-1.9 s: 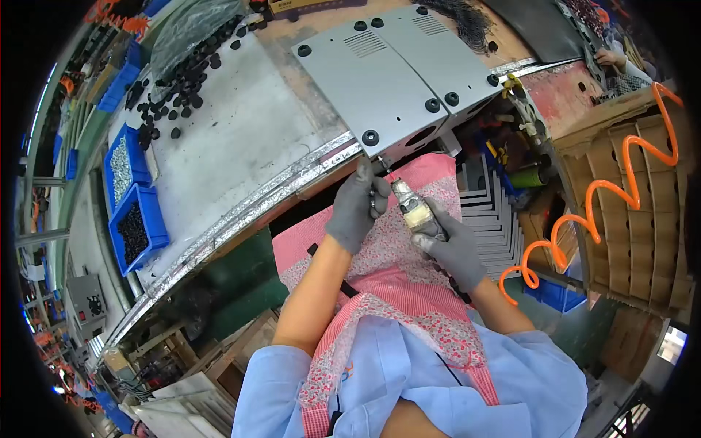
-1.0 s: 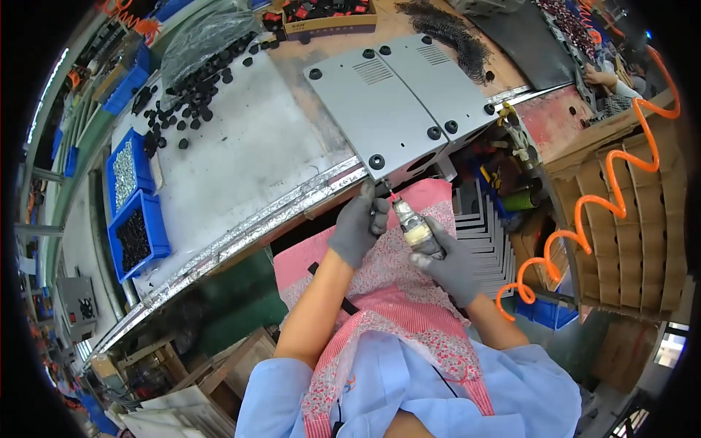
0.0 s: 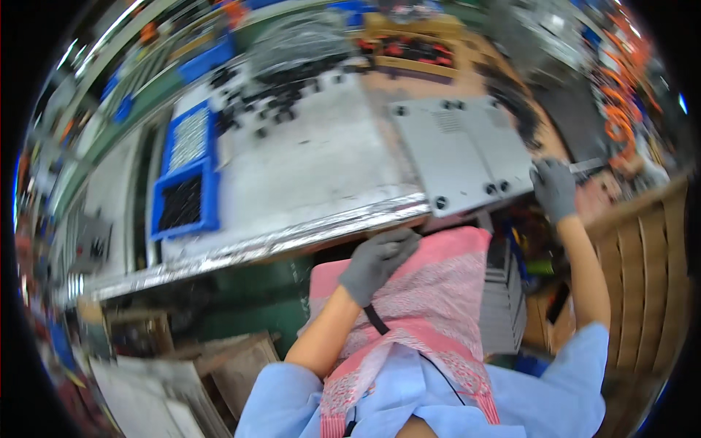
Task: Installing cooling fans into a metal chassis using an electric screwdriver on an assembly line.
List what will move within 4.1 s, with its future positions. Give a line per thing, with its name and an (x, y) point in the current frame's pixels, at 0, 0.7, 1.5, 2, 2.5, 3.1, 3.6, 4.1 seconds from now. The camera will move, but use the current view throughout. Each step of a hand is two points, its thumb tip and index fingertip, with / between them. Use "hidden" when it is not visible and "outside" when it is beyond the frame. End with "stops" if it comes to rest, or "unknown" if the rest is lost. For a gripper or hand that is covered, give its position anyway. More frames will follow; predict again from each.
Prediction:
gray L-shaped metal chassis: (444, 155) (444, 155) (452, 165) (464, 188) (383, 152) (389, 145) (379, 144) (378, 147)
gray L-shaped metal chassis: (501, 146) (500, 145) (500, 149) (496, 154) (474, 125) (455, 127) stops
left hand: (394, 248)/(408, 232) (210, 136)/(234, 122) (428, 245)/(434, 240) (432, 237)/(417, 225) (375, 162)/(367, 146) (391, 148)/(357, 153) (372, 137)/(338, 142) (375, 134)/(343, 138)
right hand: (535, 172)/(536, 163) (478, 183)/(480, 165) (510, 200)/(507, 195) (515, 193)/(511, 193) (444, 179)/(450, 160) (619, 242)/(626, 229) unknown

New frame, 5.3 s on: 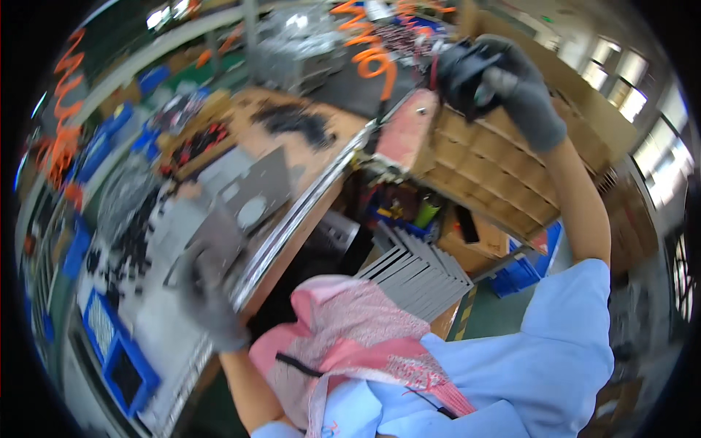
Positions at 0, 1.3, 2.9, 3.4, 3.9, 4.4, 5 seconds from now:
gray L-shaped metal chassis: (208, 243) (193, 250) (181, 254) (188, 253) stops
black cooling fan with red wire: (460, 79) (240, 283) (188, 239) (202, 277) stops
black cooling fan with red wire: (471, 68) (240, 156) (248, 213) stops
black wire fan grille: hidden hidden hidden hidden hidden (327, 138) (299, 196)
black wire fan grille: hidden hidden hidden hidden hidden (327, 138) (300, 196)
left hand: (205, 258)/(200, 244) (211, 281)/(239, 264) (187, 276)/(192, 264) (185, 307)/(173, 303) (200, 295)/(179, 289) (200, 295)/(184, 288) (219, 294)/(192, 285)
right hand: (487, 72)/(477, 42) (274, 146)/(256, 136) (204, 230)/(189, 229) (187, 204)/(179, 207) (316, 145)/(330, 130) (318, 147)/(339, 133) (303, 208)/(298, 177)

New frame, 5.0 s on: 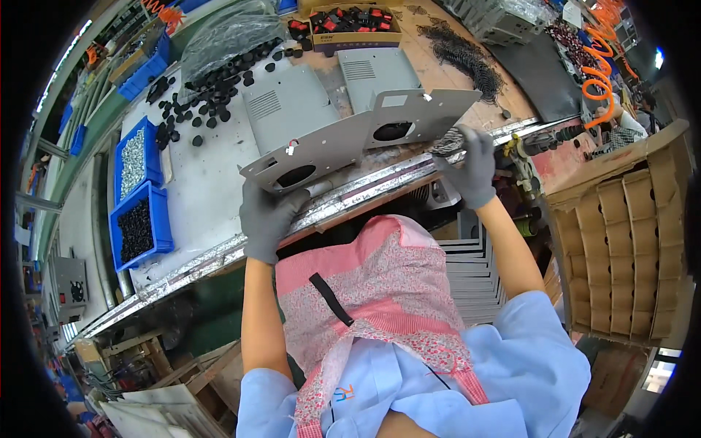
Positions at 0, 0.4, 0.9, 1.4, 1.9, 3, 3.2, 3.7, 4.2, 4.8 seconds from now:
power screwdriver with orange coiled hose: (548, 140) (548, 140) (548, 140) (548, 140) (562, 137) (496, 196) (395, 244) (345, 270) (361, 256) (354, 256)
black wire fan grille: (447, 142) (418, 135) (417, 133) (357, 191) (308, 185) stops
black wire fan grille: (447, 142) (415, 137) (397, 140) stops
handful of black screws: hidden hidden hidden hidden hidden hidden (150, 212) (137, 230) (126, 241) (284, 228)
left hand: (300, 189)/(272, 162) (300, 180)/(273, 157) (292, 183)/(259, 160) (349, 205)/(339, 188) (298, 187)/(292, 190) (159, 204)/(151, 208) (150, 205)/(149, 210) (123, 216)/(129, 205) (116, 234)/(120, 222) (272, 205)/(290, 194)
right hand: (442, 156)/(462, 126) (421, 150)/(424, 119) (424, 144)/(417, 126) (378, 181)/(371, 172) (530, 143)/(533, 137) (523, 213)/(507, 171) (447, 253)/(420, 206) (386, 282)/(374, 232) (381, 284)/(380, 235) (373, 289)/(373, 236)

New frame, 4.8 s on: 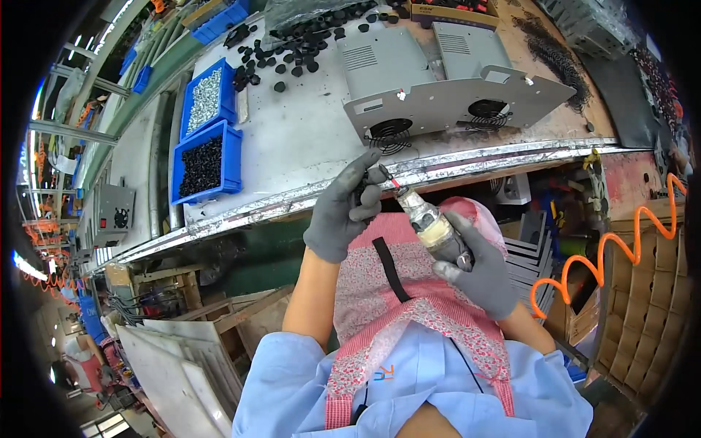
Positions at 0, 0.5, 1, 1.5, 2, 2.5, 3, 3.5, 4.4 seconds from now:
power screwdriver with orange coiled hose: (434, 230) (434, 233) (429, 236) (427, 237) (445, 215) (449, 210) (450, 204) (447, 197) (483, 212)
gray L-shaped metal chassis: (392, 90) (392, 90) (392, 90) (392, 90) (392, 90) (392, 90) (392, 90) (391, 87) (397, 105)
black cooling fan with red wire: (390, 128) (390, 128) (390, 128) (390, 128) (390, 128) (390, 128) (390, 128) (388, 127) (413, 143)
black wire fan grille: (390, 142) (390, 142) (390, 142) (390, 142) (390, 142) (387, 150) (395, 138) (403, 131) hidden
left hand: (351, 163)/(373, 156) (350, 165)/(368, 164) (354, 162)/(373, 160) (358, 166)/(379, 165) (365, 158)/(369, 161) (370, 160)/(364, 157) (379, 152)/(372, 145) (366, 95)/(370, 90) (418, 132)/(423, 131)
right hand: (437, 269)/(448, 215) (435, 274)/(447, 219) (431, 274)/(441, 221) (435, 274)/(435, 227) (445, 251)/(456, 203) (450, 244)/(463, 198) (452, 237)/(466, 194) (452, 228)/(466, 185) (482, 234)/(500, 194)

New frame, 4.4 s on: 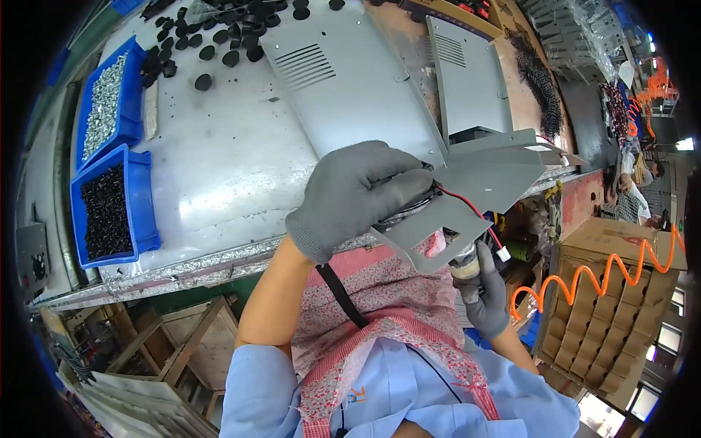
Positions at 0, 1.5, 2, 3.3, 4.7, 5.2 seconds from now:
power screwdriver with orange coiled hose: (466, 266) (396, 300) (395, 300) (421, 301) (415, 292) (421, 304)
gray L-shaped metal chassis: (383, 131) (390, 135) (390, 135) (390, 135) (367, 117) (365, 112)
black cooling fan with red wire: (411, 200) (400, 193) (400, 193) (400, 193) (378, 178) (380, 175)
black wire fan grille: hidden (405, 197) (405, 197) (405, 197) (379, 183) (381, 178)
left hand: (416, 183)/(415, 174) (303, 226)/(326, 228) (313, 232)/(342, 234) (312, 235)/(328, 201) (351, 199)/(336, 181) (350, 199)/(341, 166)
right hand: (463, 289)/(478, 239) (411, 323)/(406, 273) (409, 323)/(403, 273) (430, 326)/(427, 270) (439, 309)/(411, 267) (466, 310)/(404, 273)

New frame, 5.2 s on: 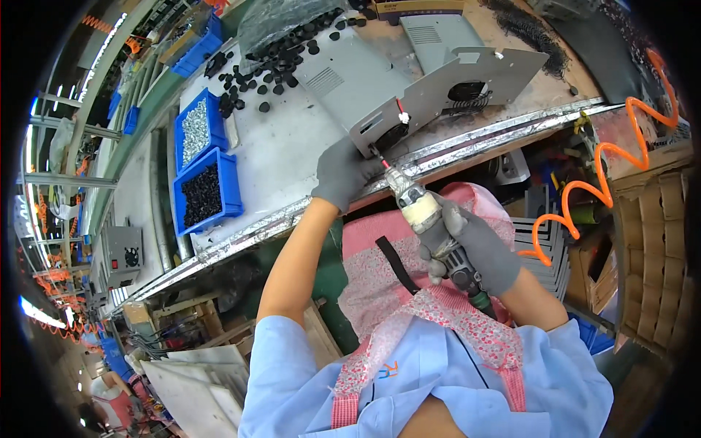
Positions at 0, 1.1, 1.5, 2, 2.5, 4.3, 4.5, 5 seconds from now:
power screwdriver with orange coiled hose: (427, 219) (416, 233) (417, 236) (422, 231) (424, 218) (414, 231) (418, 230) (454, 199)
left hand: (381, 166)/(371, 144) (340, 170)/(362, 176) (346, 170)/(360, 178) (345, 171)/(361, 177) (353, 143)/(368, 154) (339, 170)/(345, 163) (344, 168)/(352, 159) (384, 156)/(370, 142)
right hand: (458, 208)/(417, 202) (431, 255)/(423, 213) (432, 253)/(421, 215) (435, 248)/(425, 211) (432, 225)/(427, 199) (425, 247)/(416, 211) (429, 241)/(419, 209) (462, 207)/(457, 181)

